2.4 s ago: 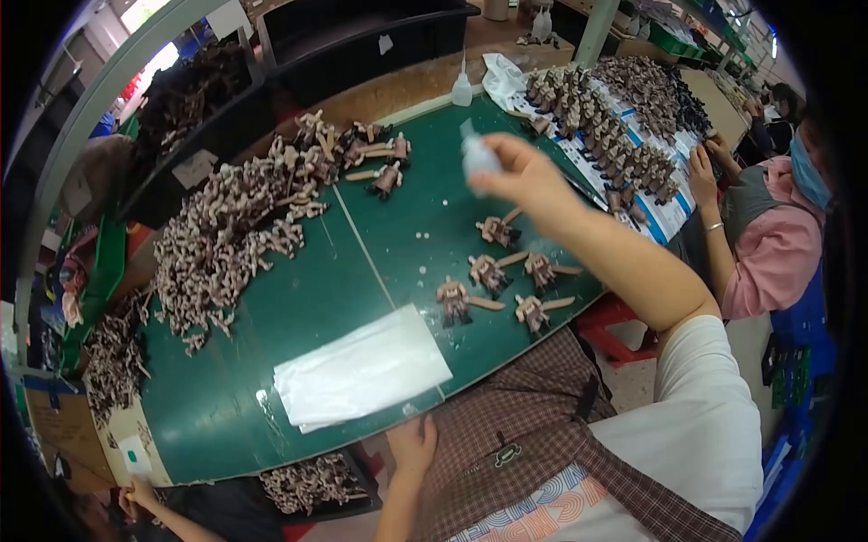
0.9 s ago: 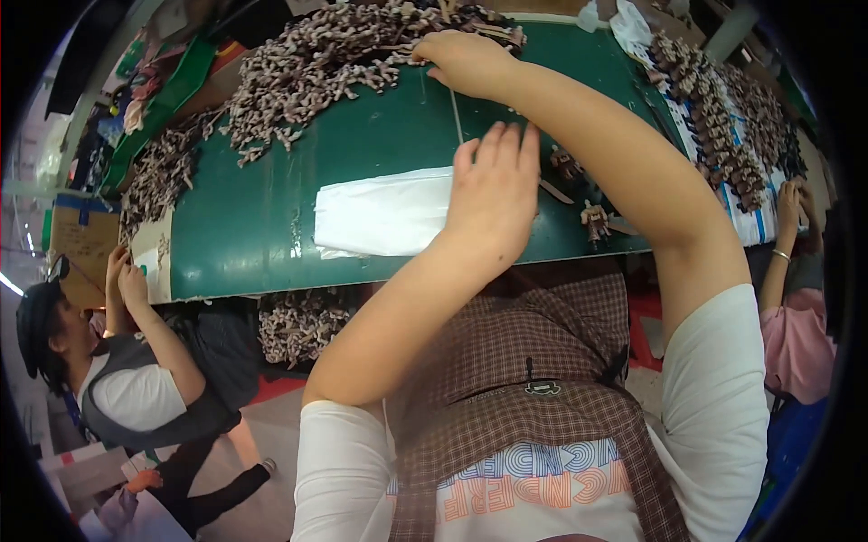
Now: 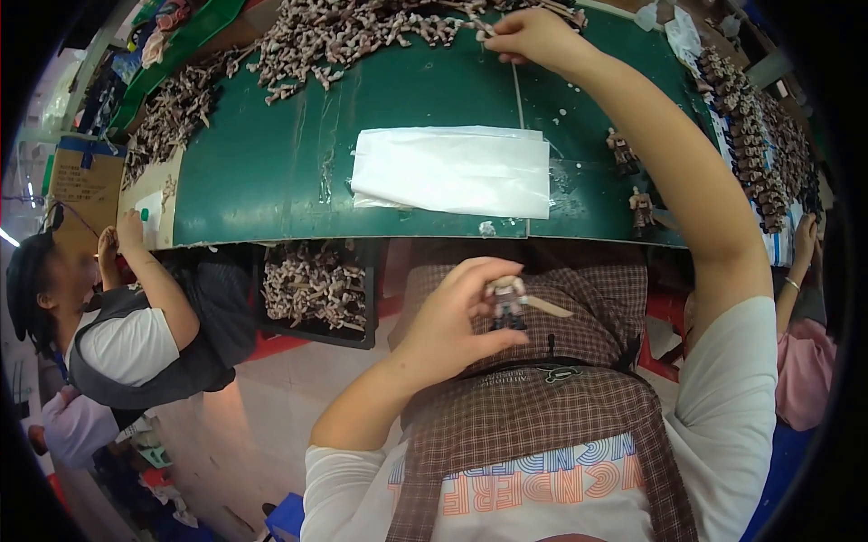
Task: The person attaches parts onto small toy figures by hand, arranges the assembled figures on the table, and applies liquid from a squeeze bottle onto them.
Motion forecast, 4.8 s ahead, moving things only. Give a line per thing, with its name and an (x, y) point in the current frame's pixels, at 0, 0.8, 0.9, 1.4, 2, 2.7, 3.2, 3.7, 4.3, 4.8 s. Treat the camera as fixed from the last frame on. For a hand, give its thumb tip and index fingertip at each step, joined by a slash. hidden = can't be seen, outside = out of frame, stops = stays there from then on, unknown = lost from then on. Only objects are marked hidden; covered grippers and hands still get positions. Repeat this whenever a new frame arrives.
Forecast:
toy figure with sword: (507, 299) (462, 298) (460, 298) (459, 265) (484, 271) (472, 276) (471, 267) (483, 271) (499, 296) hidden
small toy limb part: (481, 28) (469, 155) (468, 155) (485, 166) (502, 291) (481, 287) (471, 272) (479, 272) (490, 293) hidden
left hand: (514, 339)/(516, 268) (467, 333)/(458, 257) (467, 333)/(456, 253) (477, 302)/(443, 223) (507, 325)/(475, 228) (454, 285)/(463, 231) (446, 264)/(459, 234) (461, 270)/(473, 244) (474, 292)/(488, 280) (284, 245)/(278, 241)
right hand: (483, 45)/(487, 44) (497, 166)/(497, 157) (498, 166)/(499, 159) (514, 190)/(517, 178) (535, 290)/(532, 277) (527, 293)/(519, 275) (497, 298)/(485, 254) (506, 291)/(489, 253) (507, 313)/(497, 277) (508, 324)/(497, 302)

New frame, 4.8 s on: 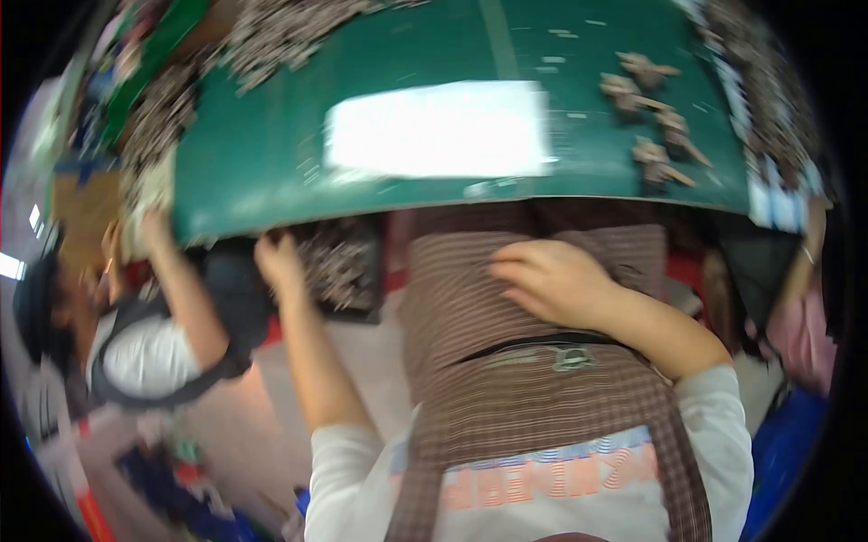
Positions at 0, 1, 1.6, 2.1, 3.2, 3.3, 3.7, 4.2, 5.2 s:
toy figure with sword: (654, 164) (496, 259) (460, 277) (487, 289) (493, 277) (489, 270) (483, 265) (465, 242) (473, 254)
small toy limb part: hidden hidden (499, 6) (480, 28) (466, 107) (466, 110) (466, 113) (492, 187) (497, 274)
left hand: (288, 221)/(283, 218) (500, 269)/(489, 208) (482, 313)/(465, 226) (495, 328)/(494, 230) (502, 320)/(506, 234) (498, 312)/(497, 226) (492, 299)/(486, 223) (487, 284)/(455, 197) (465, 278)/(462, 209)
right hand: (519, 295)/(508, 271) (469, 74)/(454, 28) (509, 11)/outside (501, 47)/(489, 54) (501, 115)/(499, 104) (501, 117)/(499, 106) (496, 120)/(498, 110) (528, 186)/(521, 168) (538, 277)/(527, 257)

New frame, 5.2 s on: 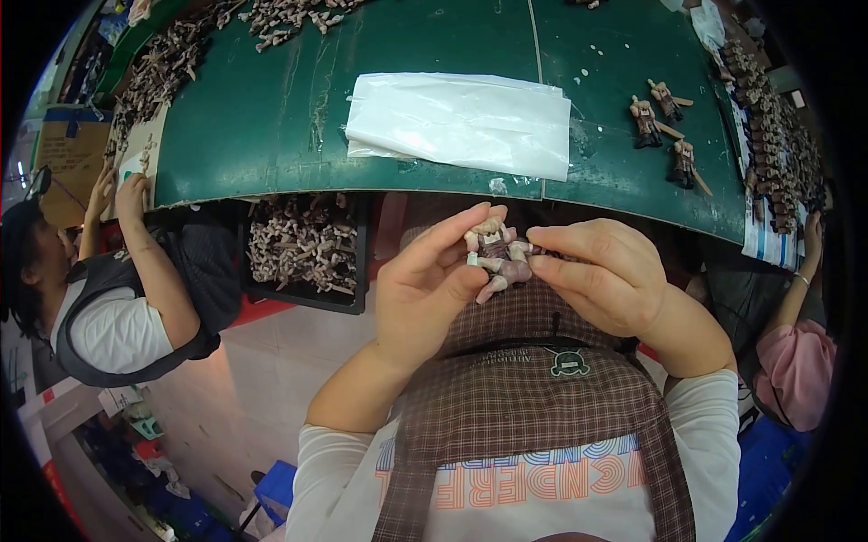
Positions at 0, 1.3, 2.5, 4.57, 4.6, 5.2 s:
toy figure with sword: (491, 248) (497, 242) (512, 258) hidden hidden hidden
toy figure with sword: (644, 121) (644, 121) (644, 121) (469, 261) (470, 263) (493, 252)
small toy limb part: (509, 271) (499, 247) (502, 251) hidden hidden hidden
left hand: (478, 272)/(477, 202) (478, 237)/(484, 204) (497, 245)/(511, 233) (453, 259)/(460, 217) (455, 262)/(459, 218) (502, 279)/(487, 204)
right hand: (548, 277)/(543, 256) (523, 263)/(522, 226) (527, 268)/(511, 235) (421, 3)/outside outside (538, 87)/(534, 81)

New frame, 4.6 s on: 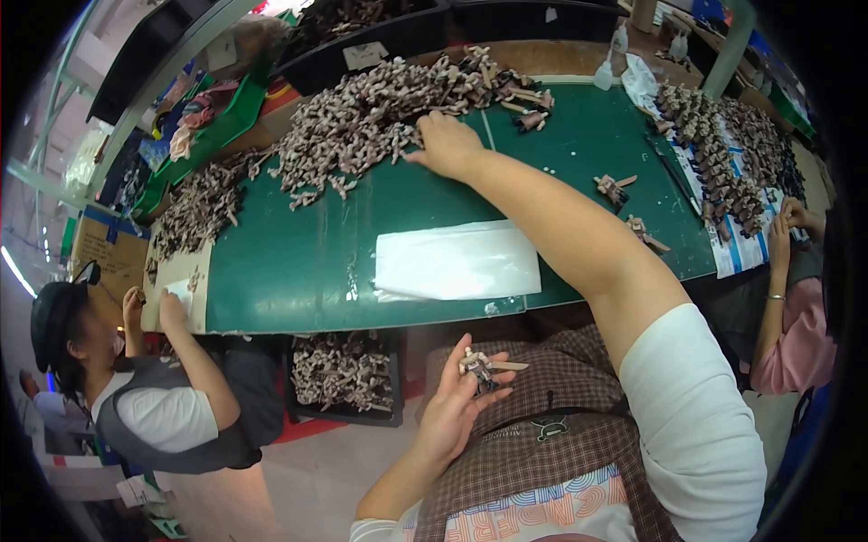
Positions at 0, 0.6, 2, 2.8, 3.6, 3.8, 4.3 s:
toy figure with sword: (479, 370) (496, 358) (501, 345) (508, 360) (487, 349) stops
small toy limb part: hidden (484, 218) (520, 354) (524, 372) (491, 353) stops
left hand: (465, 371)/(465, 338) (503, 376)/(485, 323) (519, 380)/(487, 309) (498, 378)/(500, 325) (470, 348)/(476, 319) stops
right hand: (411, 157)/(418, 133) (502, 225)/(500, 220) (539, 360)/(539, 345) (545, 374)/(543, 360) (514, 368)/(503, 340) stops

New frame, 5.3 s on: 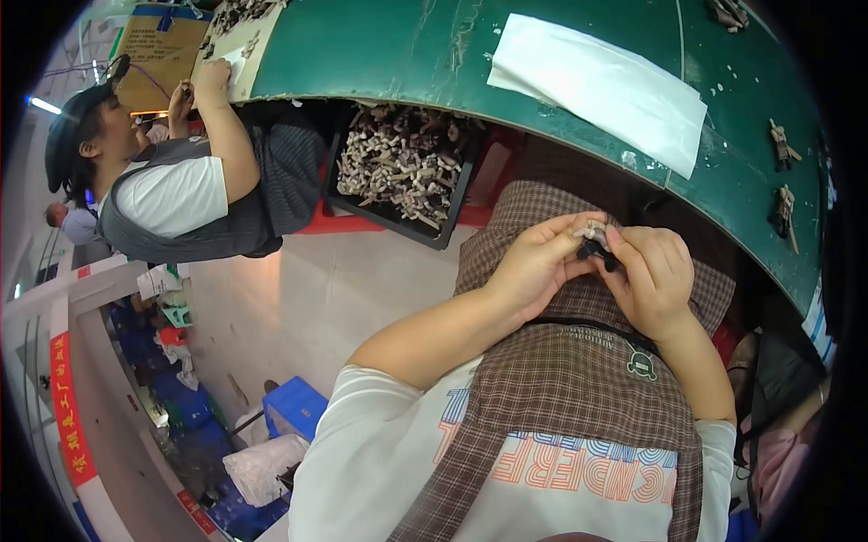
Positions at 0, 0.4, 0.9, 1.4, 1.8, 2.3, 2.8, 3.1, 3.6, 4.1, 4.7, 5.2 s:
toy figure with sword: (593, 243) (430, 201) (386, 210) hidden hidden hidden hidden hidden hidden hidden hidden hidden
toy figure with sword: (784, 209) (784, 209) (784, 209) (784, 209) (784, 209) (636, 209) (568, 224) (564, 208) (569, 229) (591, 229) (601, 235) (602, 192)
small toy limb part: (593, 234) (427, 197) hidden hidden hidden hidden hidden hidden hidden hidden hidden hidden
small toy limb part: hidden hidden hidden hidden hidden hidden hidden outside (694, 61) (646, 72) (626, 83) (643, 189)
left hand: (578, 222)/(599, 214) (436, 197)/(431, 185) (395, 203)/(382, 200) (371, 204)/(358, 204) (519, 220)/(523, 201) (604, 173)/(633, 156) (563, 216)/(571, 175) (565, 218)/(568, 169) (566, 270)/(582, 178) (592, 263)/(602, 190) (592, 276)/(615, 193) (608, 245)/(603, 136)
right hand: (605, 258)/(612, 229) (587, 266)/(593, 231) (600, 266)/(602, 249) (625, 267)/(631, 258) (774, 224)/(815, 200) (644, 239)/(669, 144) outside outside (710, 78)/(700, 74) (678, 101)/(683, 91) (654, 107)/(659, 101) (673, 200)/(682, 181)

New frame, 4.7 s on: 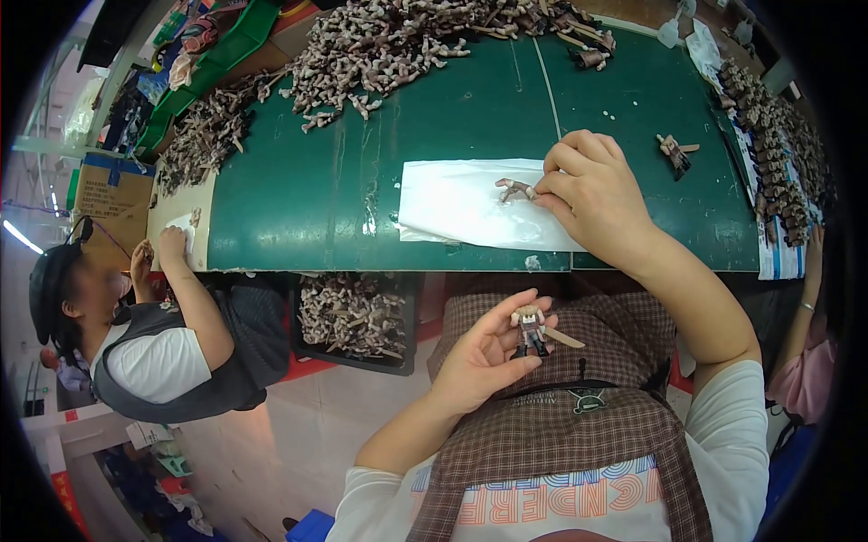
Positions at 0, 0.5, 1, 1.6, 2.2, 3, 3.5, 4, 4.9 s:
toy figure with sword: (530, 331) (515, 305) (548, 313) (525, 315) (528, 301) (535, 307) (511, 322) hidden hidden
small toy limb part: (515, 190) (546, 292) (562, 332) (533, 328) (528, 306) (526, 305) (499, 322) hidden hidden
left hand: (534, 365)/(533, 290) (531, 346)/(503, 258) (560, 366)/(542, 272) (506, 329)/(517, 275) (497, 299)/(507, 268) (508, 299)/(525, 281) (476, 319)/(490, 303) (384, 343)/(367, 332) (526, 327)/(531, 297)
right hand: (545, 201)/(548, 192) (576, 286)/(576, 271) (587, 333)/(591, 323) (576, 336)/(568, 320) (537, 333)/(536, 297) (542, 321)/(533, 296) (517, 342)/(503, 311) (547, 342)/(546, 313) (668, 184)/(658, 130)

